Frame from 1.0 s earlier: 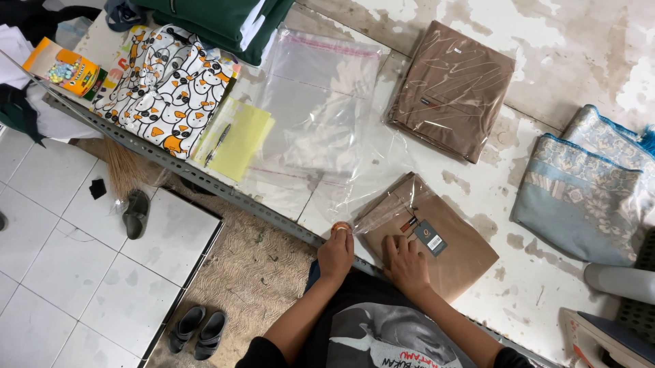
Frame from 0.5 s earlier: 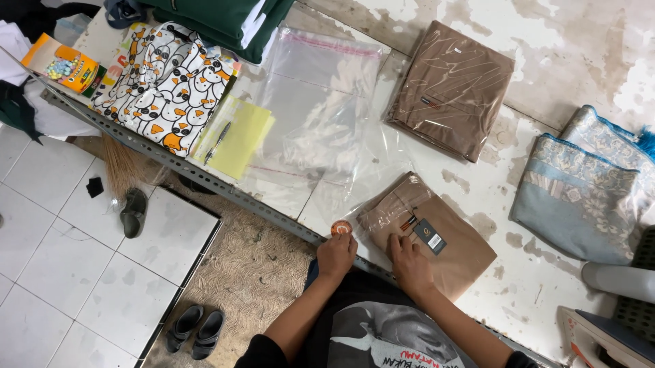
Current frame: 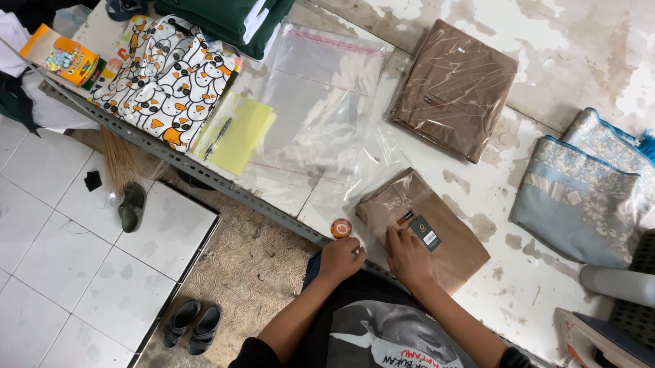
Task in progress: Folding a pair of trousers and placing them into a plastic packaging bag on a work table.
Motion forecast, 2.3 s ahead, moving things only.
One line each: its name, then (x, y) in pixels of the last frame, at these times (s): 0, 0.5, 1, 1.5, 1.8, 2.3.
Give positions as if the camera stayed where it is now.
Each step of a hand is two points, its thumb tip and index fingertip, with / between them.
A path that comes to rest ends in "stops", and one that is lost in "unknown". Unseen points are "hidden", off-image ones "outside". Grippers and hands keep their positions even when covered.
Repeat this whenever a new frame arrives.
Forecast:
folded brown trousers with tag in clear plastic bag: (423, 233) (414, 237) (411, 233) (406, 236) (407, 234) (398, 236)
left hand: (360, 251)/(357, 250) (357, 228)/(345, 220) (354, 229)/(347, 223) (334, 213)/(341, 207) (346, 221)/(354, 215) (332, 213)/(338, 210)
right hand: (394, 256)/(392, 229) (449, 250)/(471, 248) (444, 265)/(439, 253) (442, 270)/(432, 258) (444, 267)/(434, 257) (435, 271)/(426, 259)

